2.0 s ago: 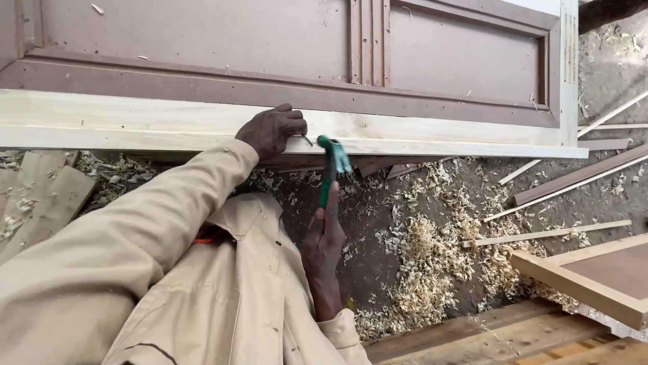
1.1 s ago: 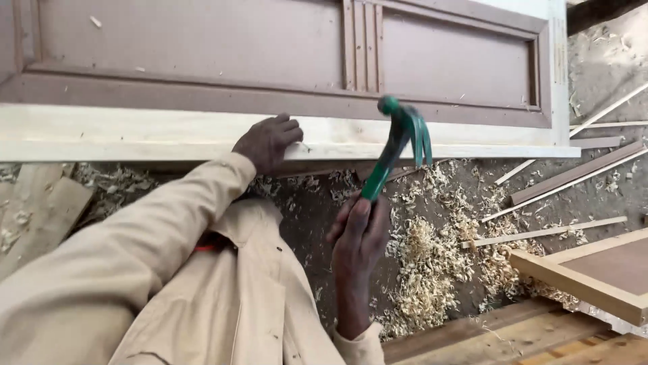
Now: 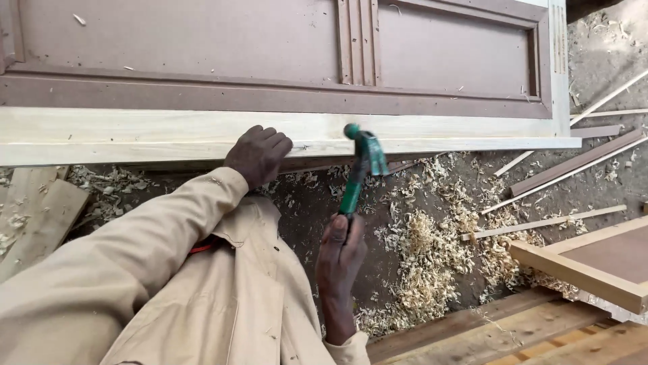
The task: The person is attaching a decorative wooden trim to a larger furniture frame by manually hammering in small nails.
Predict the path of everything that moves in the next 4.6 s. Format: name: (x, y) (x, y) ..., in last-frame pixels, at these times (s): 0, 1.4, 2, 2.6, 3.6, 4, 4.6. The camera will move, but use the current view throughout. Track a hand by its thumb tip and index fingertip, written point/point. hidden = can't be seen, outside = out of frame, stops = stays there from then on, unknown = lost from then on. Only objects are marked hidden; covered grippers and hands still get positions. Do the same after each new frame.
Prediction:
green claw hammer: (357, 174) (393, 162) (336, 172) (321, 176) (331, 175) (320, 173) (316, 174)
left hand: (284, 150)/(281, 151) (289, 153)/(282, 154) (283, 149)/(287, 151) (290, 153)/(286, 151) (293, 140)/(291, 141) stops
right hand: (345, 218)/(330, 220) (360, 205)/(340, 208) (332, 213)/(318, 221) (331, 211)/(324, 219) (329, 211)/(315, 227) (322, 209)/(311, 225) (316, 208)/(310, 224)

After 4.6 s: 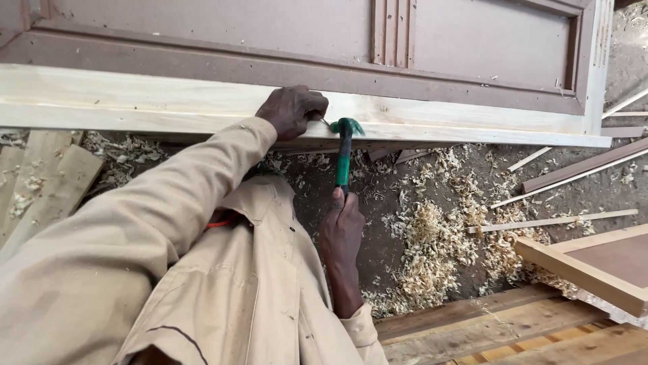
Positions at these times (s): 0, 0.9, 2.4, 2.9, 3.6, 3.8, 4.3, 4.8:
green claw hammer: (344, 156) (373, 165) (386, 178) (464, 182) (452, 153) (511, 174) (478, 186) (550, 177)
small metal nail: (324, 121) (327, 109) (342, 158) (384, 144) (432, 128) (431, 128) (430, 136) (503, 138)
left hand: (322, 116)/(318, 117) (315, 108)/(315, 110) (325, 153)/(338, 146) (400, 134)/(406, 132) (417, 130)/(425, 128) (415, 129)/(424, 127) (427, 152)/(424, 152) (485, 139)/(485, 146)
right hand: (343, 190)/(333, 206) (366, 201)/(349, 216) (379, 209)/(359, 227) (445, 213)/(422, 219) (449, 179)/(423, 191) (478, 189)/(448, 190) (466, 210)/(441, 222) (537, 205)/(510, 206)

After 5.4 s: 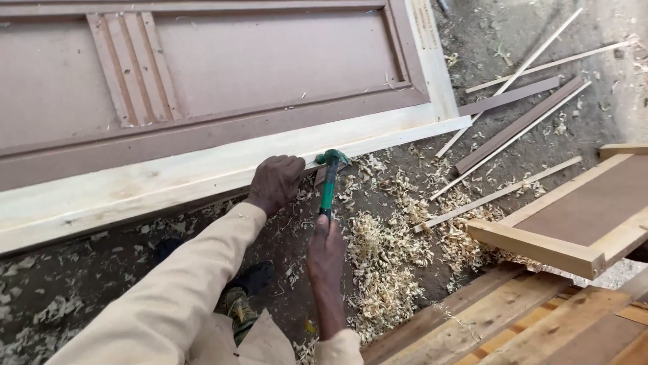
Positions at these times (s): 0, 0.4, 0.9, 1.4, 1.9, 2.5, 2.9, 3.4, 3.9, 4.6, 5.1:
green claw hammer: (329, 185) (335, 193) (405, 230) (461, 176) (448, 156) (549, 142) (540, 143) (494, 142) (461, 142) (500, 158) (497, 144)
small metal nail: (310, 162) hidden hidden hidden (406, 139) (406, 138) (406, 138) (404, 139) (402, 138) (431, 131) (451, 126)
left hand: (301, 171)/(300, 172) (309, 175)/(298, 180) (369, 204)/(374, 208) (390, 148)/(392, 150) (389, 150)/(397, 148) (387, 151)/(398, 150) (383, 149)/(395, 149) (383, 147)/(392, 145) (383, 148)/(392, 146) (431, 151)/(433, 156) (432, 133)/(442, 131)
right hand: (328, 218)/(314, 231) (333, 230)/(324, 240) (393, 263)/(374, 275) (447, 207)/(428, 215) (447, 187)/(429, 199) (517, 180)/(491, 177) (517, 183)/(491, 182) (494, 182)/(468, 185) (470, 176)/(448, 187) (494, 183)/(479, 193) (497, 175)/(472, 184)

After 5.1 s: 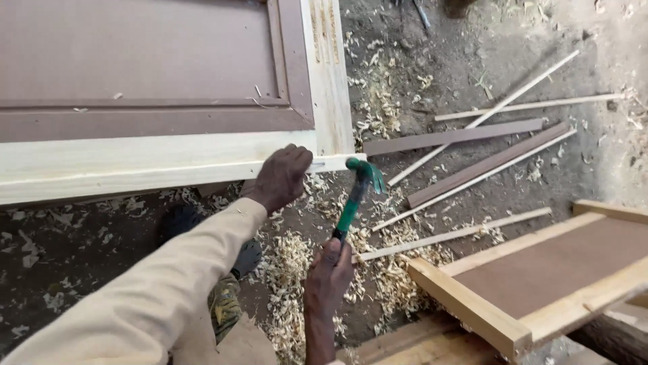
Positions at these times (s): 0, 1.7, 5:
green claw hammer: (353, 201) (387, 193) hidden
small metal nail: (317, 163) (353, 168) hidden
left hand: (292, 168)/(303, 169) (333, 171)/(338, 176) outside
right hand: (334, 245)/(318, 245) (377, 232)/(354, 239) unknown

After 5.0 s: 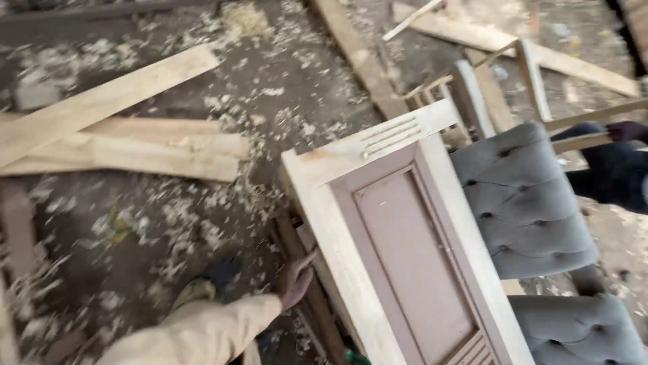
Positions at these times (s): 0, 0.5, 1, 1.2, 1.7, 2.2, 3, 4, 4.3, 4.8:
green claw hammer: hidden hidden hidden (319, 236) (312, 205) (306, 207) (307, 183) (336, 220) (351, 284) (338, 299)
small metal nail: hidden hidden hidden (298, 189) (301, 186) (296, 177) (288, 161) (313, 206) (321, 221) (334, 248)
left hand: (308, 264)/(311, 246) (300, 213)/(298, 196) (283, 190)/(285, 188) (292, 189)/(291, 194) (289, 190)/(291, 192) (293, 190)/(294, 193) (277, 166)/(280, 171) (293, 175)/(292, 188) (315, 215)/(316, 214) (322, 231)/(330, 238)

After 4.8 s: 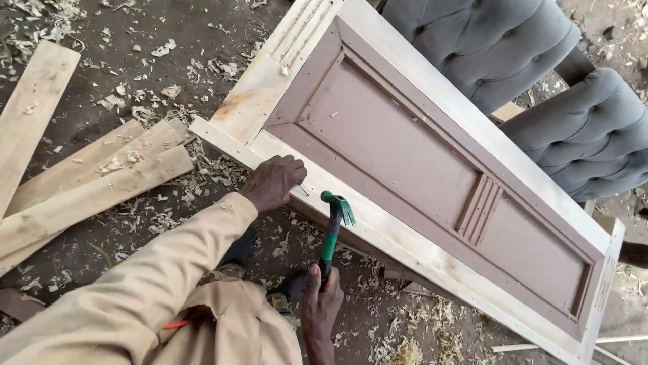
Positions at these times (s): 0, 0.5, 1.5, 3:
green claw hammer: (331, 235) (341, 220) (390, 280) (381, 309)
small metal nail: (303, 190) (300, 192) (362, 229) (362, 232)
left hand: (281, 180)/(292, 184) (280, 181)/(290, 185) (341, 218)/(348, 225) (344, 224)/(355, 224)
right hand: (315, 268)/(312, 277) (326, 261)/(318, 266) (369, 309)/(353, 310) (367, 337)/(348, 346)

